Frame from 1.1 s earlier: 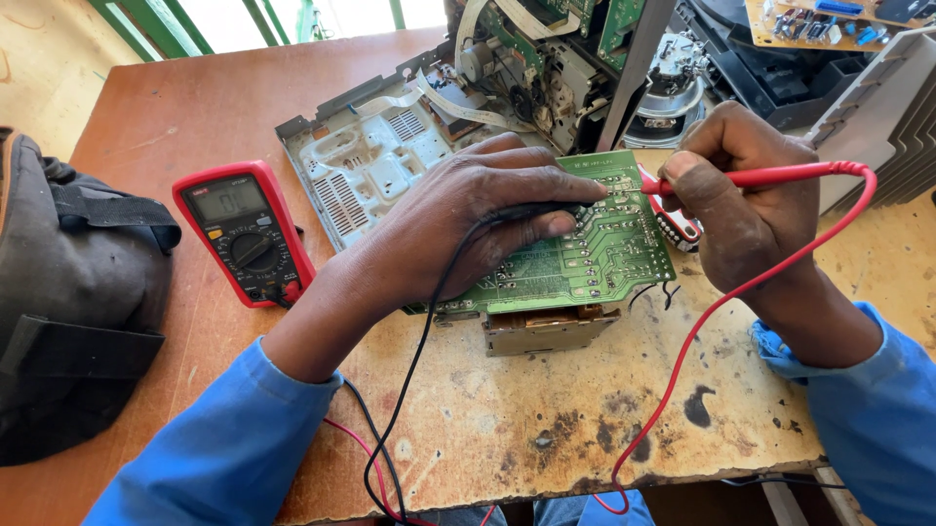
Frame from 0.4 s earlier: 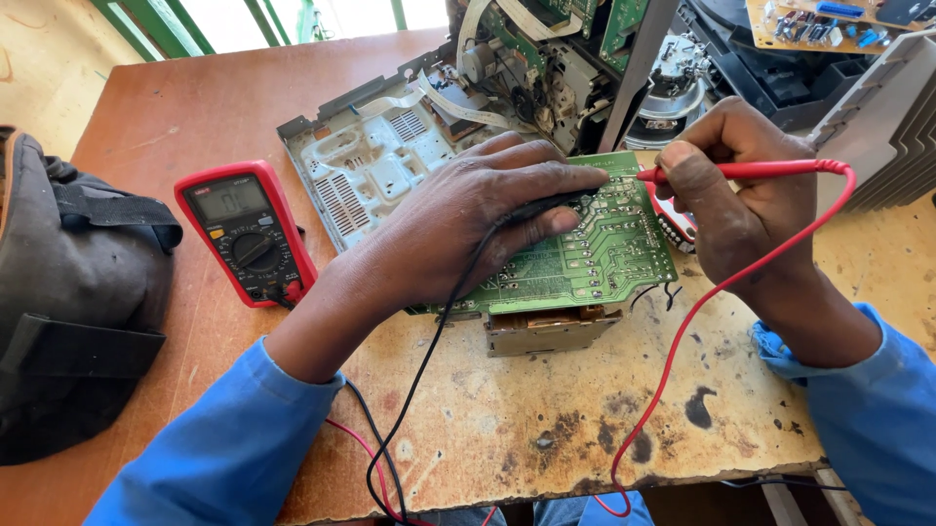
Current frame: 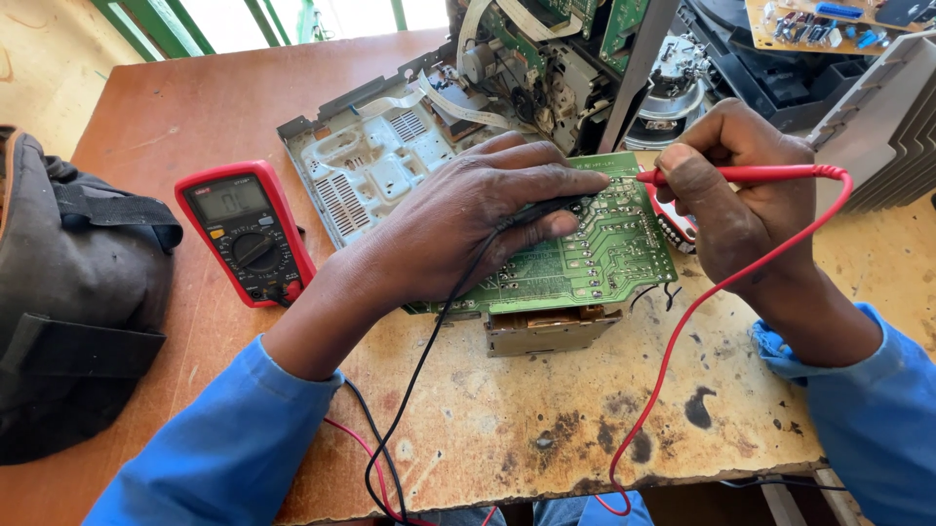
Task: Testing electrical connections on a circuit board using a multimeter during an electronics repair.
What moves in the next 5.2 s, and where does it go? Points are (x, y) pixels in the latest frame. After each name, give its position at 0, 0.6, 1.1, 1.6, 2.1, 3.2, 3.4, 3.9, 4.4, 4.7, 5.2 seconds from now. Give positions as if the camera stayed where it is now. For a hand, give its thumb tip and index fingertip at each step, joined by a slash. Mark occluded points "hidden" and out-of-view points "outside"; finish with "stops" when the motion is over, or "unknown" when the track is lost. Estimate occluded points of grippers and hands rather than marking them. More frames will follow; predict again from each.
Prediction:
green circuit board: (563, 248) (563, 248) (563, 248) (532, 242) (511, 262) (519, 256) stops
red multimeter probe: (730, 174) (718, 189) (708, 221) (689, 186) (630, 135) (726, 184) (713, 193) (713, 235) stops
black multimeter probe: (544, 207) (533, 174) (504, 136) (480, 144) (416, 166) (419, 205) stops
left hand: (577, 221)/(613, 181) (566, 185)/(604, 145) (533, 138)/(562, 101) (516, 137)/(531, 125) (443, 143)/(462, 126) (459, 201)/(472, 183) (457, 205)/(469, 186) (462, 211)/(477, 193) stops
right hand: (670, 144)/(675, 174) (666, 150)/(666, 165) (664, 183)/(657, 182) (647, 148)/(647, 154) (591, 96)/(598, 101) (689, 176)/(662, 181) (674, 184)/(650, 188) (662, 190)/(667, 217) stops

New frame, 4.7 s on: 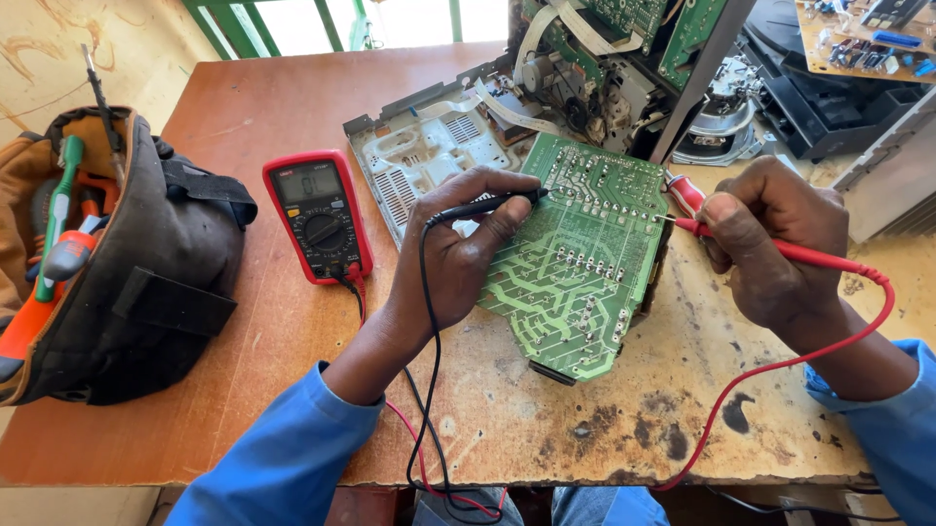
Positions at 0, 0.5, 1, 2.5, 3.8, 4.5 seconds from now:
red multimeter probe: (765, 245) (765, 245) (766, 245) (733, 199) (728, 205) (723, 209)
right hand: (718, 194)/(723, 228) (715, 194)/(723, 228) (716, 195)/(725, 231) (685, 194)/(665, 186) (692, 198)/(656, 195) (694, 200)/(652, 199)

